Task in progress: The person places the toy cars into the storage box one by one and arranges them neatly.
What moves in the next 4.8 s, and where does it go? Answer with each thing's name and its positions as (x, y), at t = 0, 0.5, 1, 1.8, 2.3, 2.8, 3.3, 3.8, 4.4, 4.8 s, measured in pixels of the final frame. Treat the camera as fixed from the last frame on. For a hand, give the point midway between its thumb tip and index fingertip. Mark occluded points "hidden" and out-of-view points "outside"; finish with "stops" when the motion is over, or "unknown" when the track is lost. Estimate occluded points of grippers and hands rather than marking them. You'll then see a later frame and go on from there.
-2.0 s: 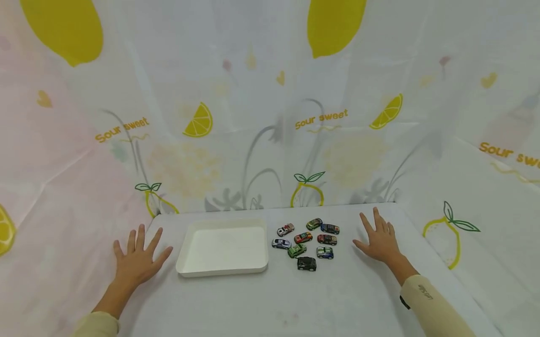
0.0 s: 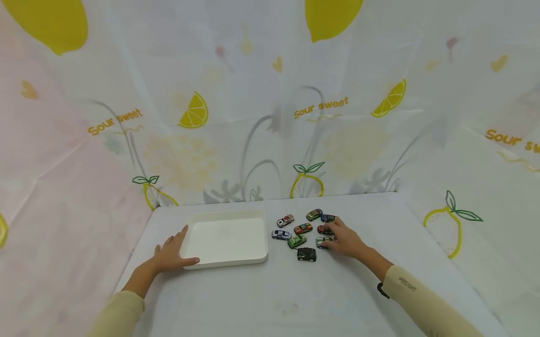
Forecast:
white and green toy car: (324, 242) (321, 242) (321, 238) (309, 222) (278, 218) (254, 225) (236, 234) (219, 240) (202, 246) (197, 248)
right hand: (317, 237) (315, 244) (315, 241) (303, 226) (272, 222) (247, 227) (229, 238) (212, 246) (196, 250) (193, 250)

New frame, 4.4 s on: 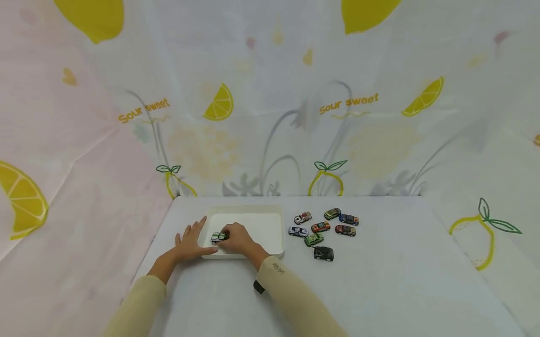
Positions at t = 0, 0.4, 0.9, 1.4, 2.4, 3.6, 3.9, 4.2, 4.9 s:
right hand: (214, 241) (211, 241) (212, 243) (211, 243) (211, 243) (215, 234) (224, 223) (237, 220) (265, 211)

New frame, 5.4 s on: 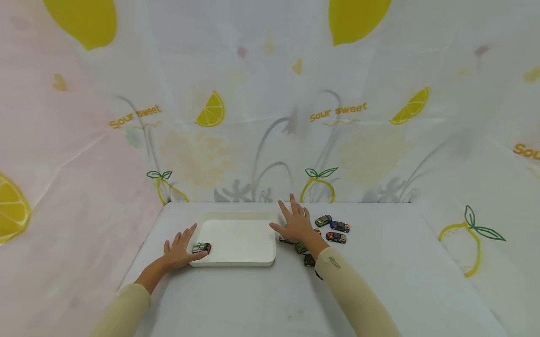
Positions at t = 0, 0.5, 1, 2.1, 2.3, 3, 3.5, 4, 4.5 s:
dark green and yellow toy car: (323, 221) (323, 221) (323, 221) (322, 219) (321, 216) (315, 213) (310, 211) (309, 212) (302, 204)
right hand: (271, 213) (288, 208) (312, 208) (315, 217) (315, 216) (310, 213) (305, 214) (307, 215) (299, 208)

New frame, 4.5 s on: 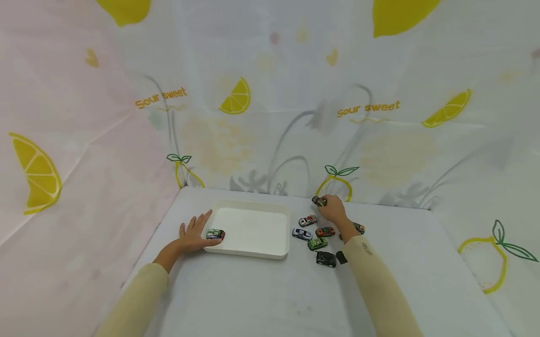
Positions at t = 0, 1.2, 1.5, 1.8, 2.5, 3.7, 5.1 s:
dark green and yellow toy car: (320, 201) (266, 206) (255, 208) (247, 213) (230, 223) (224, 226) (221, 226)
right hand: (316, 205) (260, 209) (249, 211) (242, 217) (225, 226) (223, 227) (219, 222)

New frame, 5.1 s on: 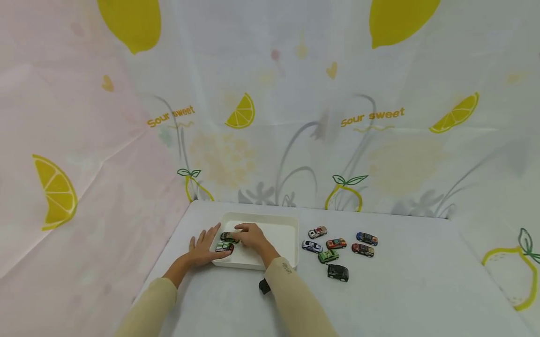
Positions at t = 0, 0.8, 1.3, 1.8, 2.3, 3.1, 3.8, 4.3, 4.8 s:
right hand: (227, 232) (229, 233) (229, 233) (230, 234) (234, 226) (264, 215) (292, 219) (303, 224) unknown

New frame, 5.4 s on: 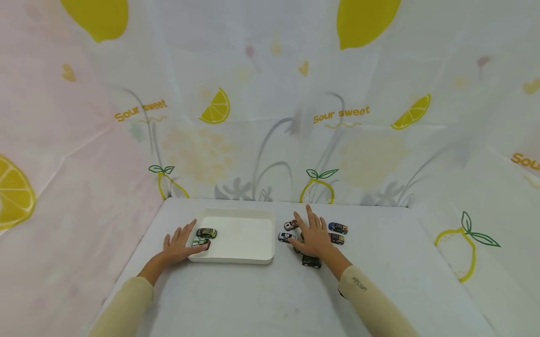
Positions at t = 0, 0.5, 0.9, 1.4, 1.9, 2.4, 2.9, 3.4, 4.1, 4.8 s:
bright green toy car: (300, 245) (300, 245) (301, 245) (300, 247) (298, 246) (295, 248) (289, 237) (277, 221) (241, 211) (227, 221)
right hand: (287, 227) (290, 233) (292, 244) (293, 251) (290, 254) (289, 251) (285, 238) (270, 221) (235, 213) (224, 223)

